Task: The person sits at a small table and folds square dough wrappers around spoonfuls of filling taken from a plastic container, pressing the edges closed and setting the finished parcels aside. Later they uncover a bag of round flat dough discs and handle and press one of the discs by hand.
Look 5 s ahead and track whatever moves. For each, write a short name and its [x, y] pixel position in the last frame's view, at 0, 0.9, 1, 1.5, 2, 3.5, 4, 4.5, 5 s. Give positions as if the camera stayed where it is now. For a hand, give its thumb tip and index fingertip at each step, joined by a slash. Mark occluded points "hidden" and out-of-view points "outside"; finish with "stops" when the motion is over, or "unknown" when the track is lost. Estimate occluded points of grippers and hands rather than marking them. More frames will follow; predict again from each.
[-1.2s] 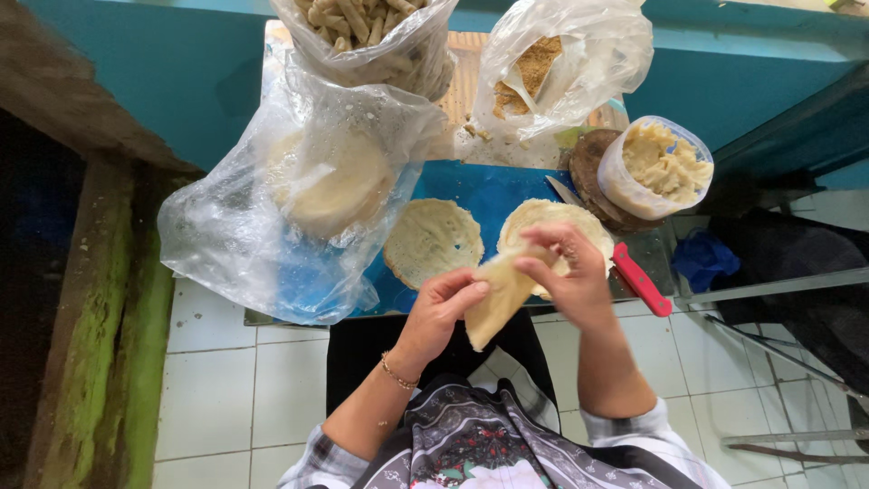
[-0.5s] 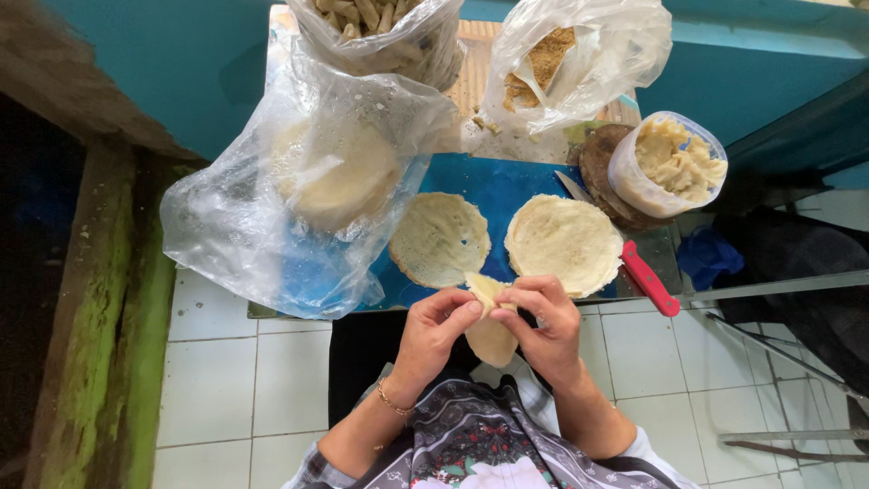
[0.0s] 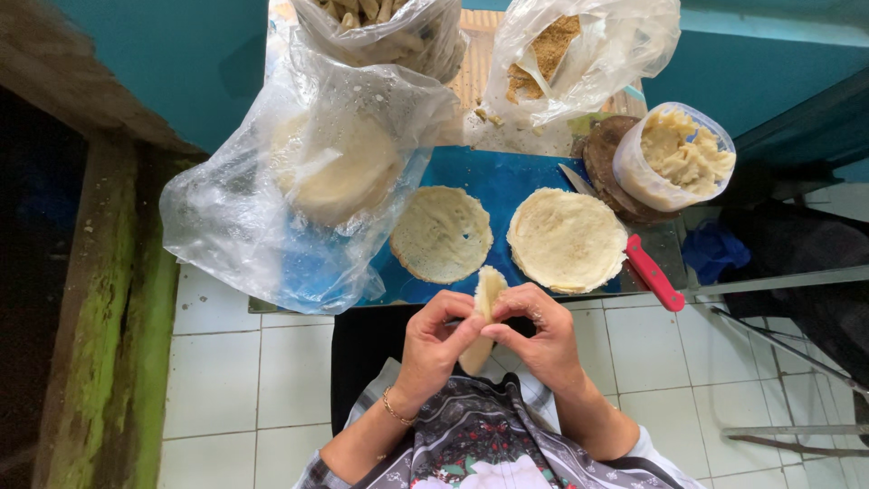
round dough wrappers, small bunch: [483, 315] [484, 315] [484, 312] [476, 332] [470, 348] [468, 363] [422, 329] [375, 348] [380, 338]
single thin round dough wrapper: hidden hidden hidden hidden hidden [506, 372] [550, 316] [535, 192] [443, 218]
left hand: [476, 319]/[474, 319] [475, 336]/[472, 304] [475, 330]/[473, 303] [469, 333]/[471, 327] [467, 357]/[464, 342] [458, 352]/[462, 352] [365, 327]/[374, 329] [354, 326]/[363, 327] [368, 323]/[374, 324]
right hand: [486, 332]/[498, 314] [497, 317]/[491, 309] [490, 324]/[486, 313] [500, 333]/[495, 318] [497, 343]/[505, 336] [492, 350]/[499, 335] [589, 286]/[584, 279] [552, 150]/[551, 153] [442, 258]/[439, 233]

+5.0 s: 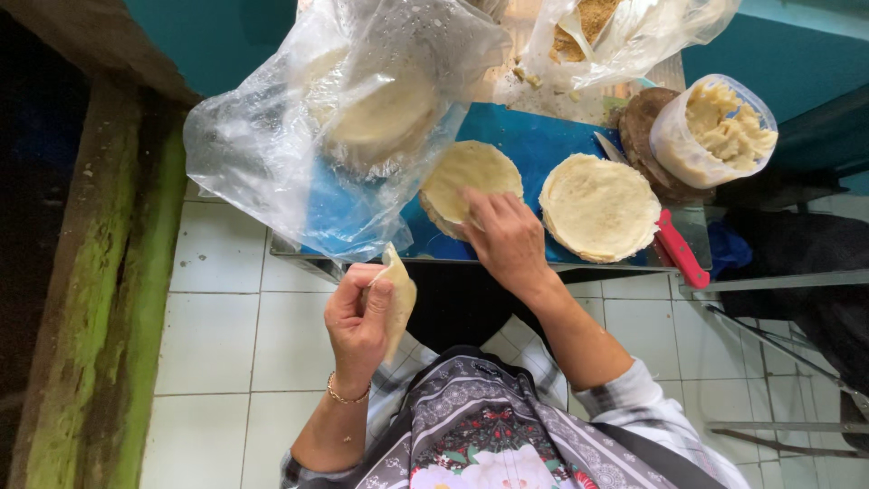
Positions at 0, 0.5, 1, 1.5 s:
round dough wrappers, small bunch: [396, 299] [414, 304] [480, 304] [493, 313]
left hand: [385, 283]/[391, 285] [405, 284]/[412, 284] [473, 304]/[482, 291] [481, 311]/[488, 306]
right hand: [464, 224]/[463, 198] [480, 243]/[482, 216] [501, 307]/[508, 295] [493, 347]/[506, 314]

